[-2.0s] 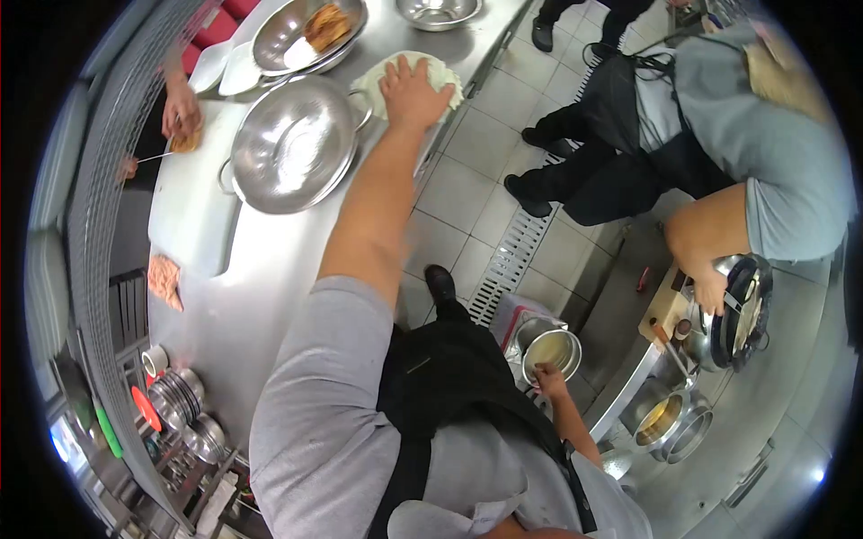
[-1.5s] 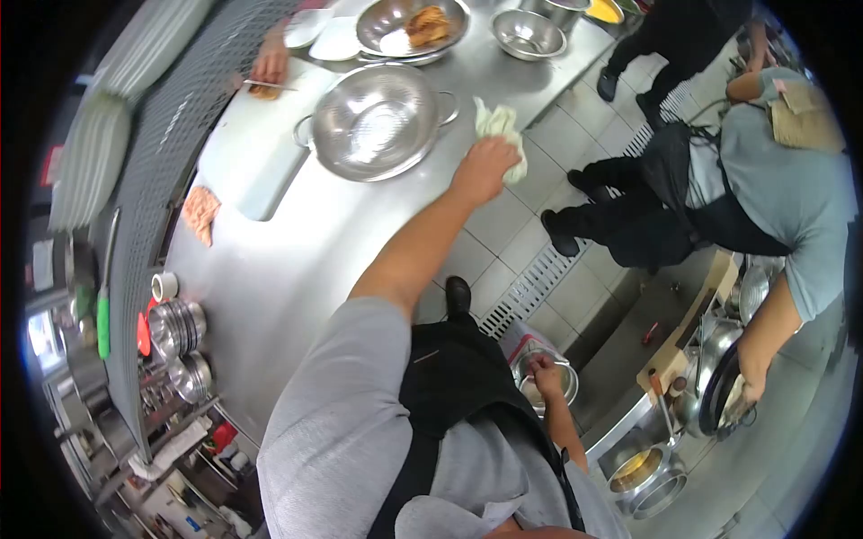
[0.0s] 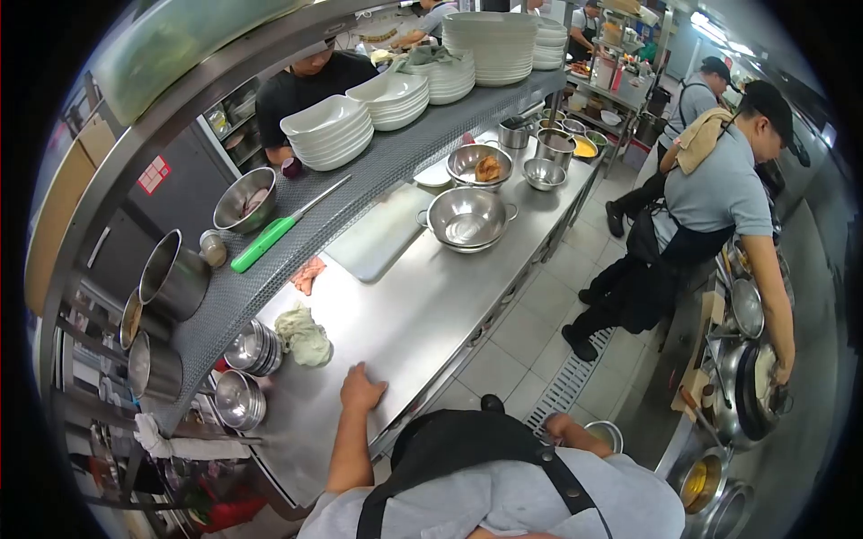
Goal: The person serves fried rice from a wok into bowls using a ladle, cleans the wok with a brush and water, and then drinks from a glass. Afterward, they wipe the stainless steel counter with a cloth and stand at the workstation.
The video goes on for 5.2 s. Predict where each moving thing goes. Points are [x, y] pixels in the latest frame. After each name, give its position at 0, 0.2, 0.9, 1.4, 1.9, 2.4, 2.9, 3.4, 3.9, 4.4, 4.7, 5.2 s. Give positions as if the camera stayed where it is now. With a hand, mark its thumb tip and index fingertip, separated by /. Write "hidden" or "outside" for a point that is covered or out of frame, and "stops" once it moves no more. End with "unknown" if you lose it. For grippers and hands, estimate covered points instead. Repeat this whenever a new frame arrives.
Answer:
left hand: [384, 385]/[361, 365] [397, 390]/[372, 375] [270, 234]/[254, 222] [273, 243]/[270, 249] [269, 250]/[268, 257] [271, 250]/[268, 256] [267, 250]/[262, 254] [263, 253]/[257, 259] [298, 252]/[288, 273] [291, 265]/[281, 265] [285, 266]/[275, 268] [285, 260]/[273, 254]
right hand: [546, 435]/[544, 430] [537, 401]/[533, 393] [565, 396]/[563, 395] [553, 376]/[552, 376] [542, 377]/[541, 375] [548, 375]/[548, 375] [545, 371]/[545, 369] [552, 376]/[552, 377] [550, 435]/[551, 433] [499, 449]/[504, 443] [517, 472]/[523, 470] [549, 492]/[553, 487]

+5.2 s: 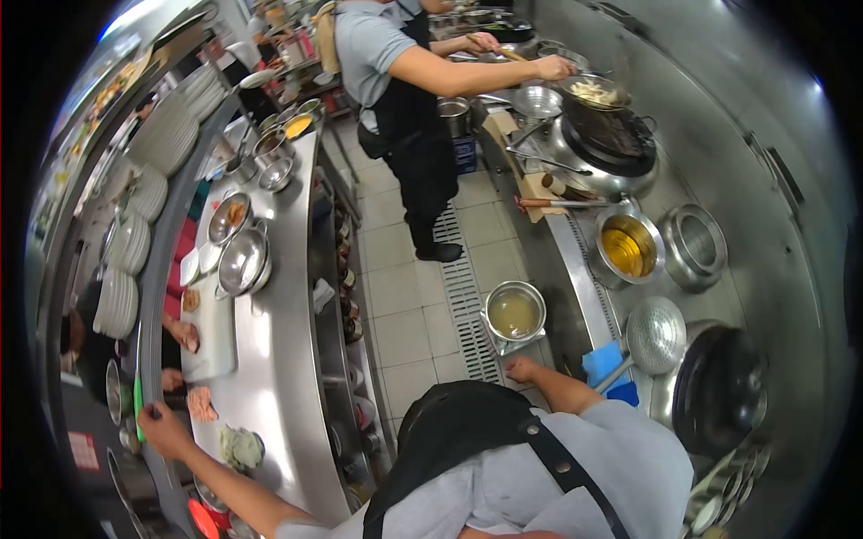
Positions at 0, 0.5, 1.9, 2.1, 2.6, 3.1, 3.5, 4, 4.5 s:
left hand: [157, 404]/[151, 407] [155, 403]/[149, 409] [256, 452]/[245, 454] [325, 512]/[316, 524] [322, 521]/[311, 532] [323, 521]/[311, 533] [323, 515]/[306, 522] unknown
right hand: [504, 376]/[506, 369] [536, 378]/[536, 377] [409, 364]/[410, 361] [360, 344]/[364, 341] [306, 379]/[301, 365] [295, 386]/[289, 372] [293, 407]/[278, 395] stops

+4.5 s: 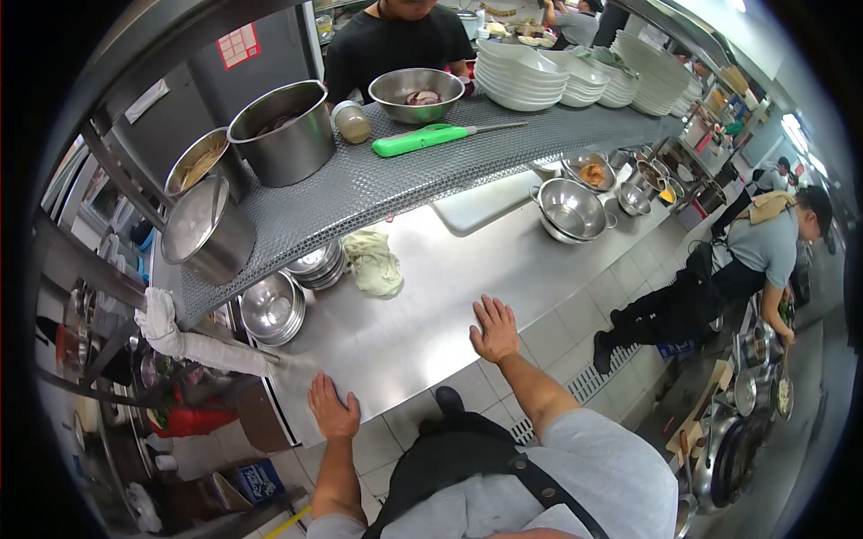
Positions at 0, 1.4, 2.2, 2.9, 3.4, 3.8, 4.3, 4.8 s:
right hand: [474, 328]/[478, 303] [488, 361]/[477, 309] [485, 359]/[475, 308] unknown

